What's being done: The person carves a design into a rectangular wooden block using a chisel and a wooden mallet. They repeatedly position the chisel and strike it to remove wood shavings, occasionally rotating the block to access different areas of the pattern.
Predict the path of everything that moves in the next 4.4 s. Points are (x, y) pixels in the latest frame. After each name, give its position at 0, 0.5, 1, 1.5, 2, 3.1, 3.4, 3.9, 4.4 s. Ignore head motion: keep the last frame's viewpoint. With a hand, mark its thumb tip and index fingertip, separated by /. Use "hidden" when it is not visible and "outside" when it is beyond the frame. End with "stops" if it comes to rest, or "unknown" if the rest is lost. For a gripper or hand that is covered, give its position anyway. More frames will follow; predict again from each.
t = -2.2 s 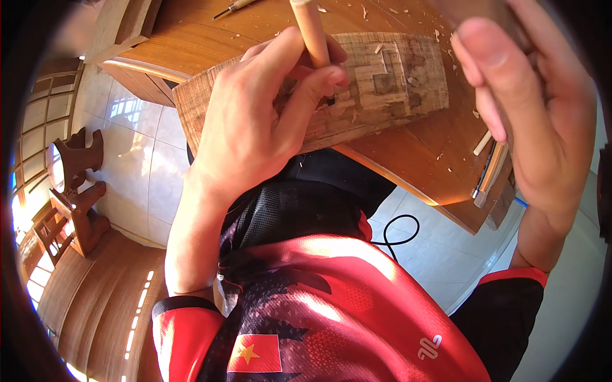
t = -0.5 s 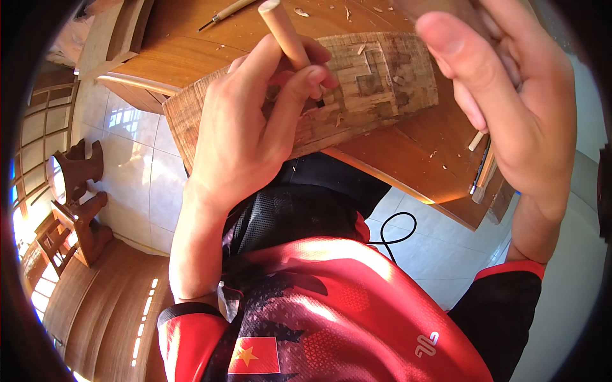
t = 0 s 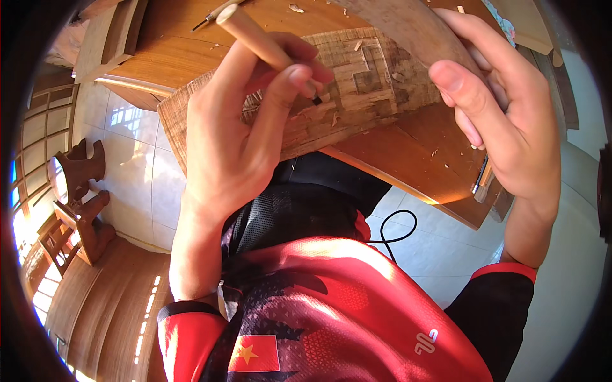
wooden-handled carving chisel: (272, 53) (280, 56) (280, 57) (285, 63) (289, 56) (283, 52) (294, 49) (310, 48) (234, 36)
flat wooden mallet stick: (426, 36) (427, 50) (426, 52) (397, 53) (402, 45) (459, 56) (409, 49) (457, 33) (420, 65)
left hand: (295, 67)/(300, 55) (303, 69)/(308, 56) (305, 70)/(308, 57) (304, 77)/(305, 73) (306, 72)/(306, 71) (309, 68)/(309, 53) (309, 67)/(309, 57) (326, 71)/(315, 64) (254, 33)/(267, 20)
right hand: (448, 63)/(438, 29) (458, 77)/(450, 39) (456, 83)/(449, 45) (447, 88)/(447, 45) (425, 81)/(434, 34) (472, 95)/(474, 53) (451, 83)/(463, 39) (369, 45)/outside (428, 96)/(419, 63)

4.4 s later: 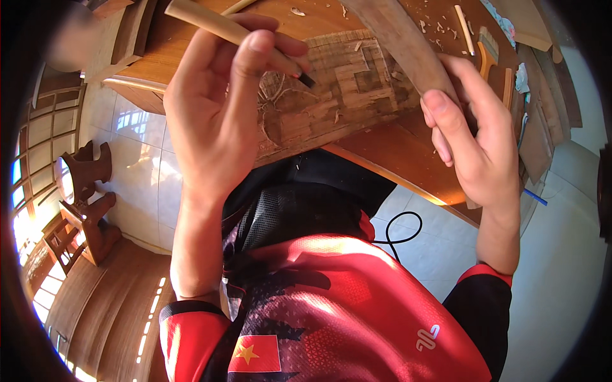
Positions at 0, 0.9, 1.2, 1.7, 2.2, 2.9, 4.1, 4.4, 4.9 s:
wooden-handled carving chisel: (239, 37) (310, 47) (327, 53) (343, 58) (358, 66) (341, 70) hidden hidden hidden
flat wooden mallet stick: (419, 63) (448, 82) (450, 84) (463, 94) (488, 110) (459, 104) (477, 110) (470, 115) (488, 110)
left hand: (258, 34)/(271, 22) (287, 69)/(332, 4) (293, 79)/(349, 54) (304, 83)/(346, 81) (330, 94)/(343, 88) (327, 93)/(362, 82) (324, 78)/(353, 67) (328, 79)/(358, 70) (338, 85)/(353, 81)
right hand: (427, 92)/(418, 61) (438, 112)/(436, 82) (443, 114)/(436, 82) (465, 115)/(443, 77) (503, 137)/(464, 82) (517, 125)/(489, 66) (484, 129)/(472, 76) (469, 116)/(466, 86) (480, 131)/(471, 82)

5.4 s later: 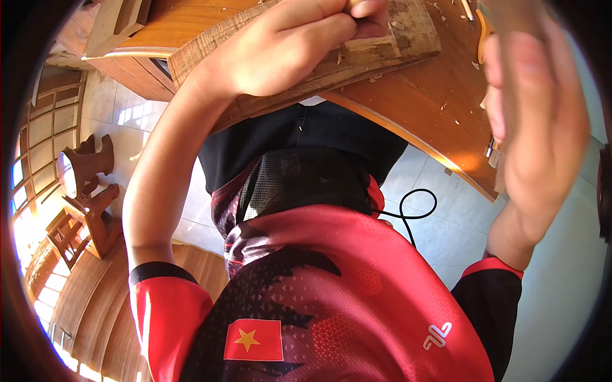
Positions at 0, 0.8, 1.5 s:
wooden-handled carving chisel: (353, 4) outside (402, 10)
flat wooden mallet stick: (516, 27) (503, 25) (473, 64)
left hand: (346, 28)/(366, 16) (355, 29)/(375, 26) (383, 33)/(404, 22)
right hand: (500, 49)/(486, 11) (509, 30)/(478, 9) (487, 95)/(463, 77)

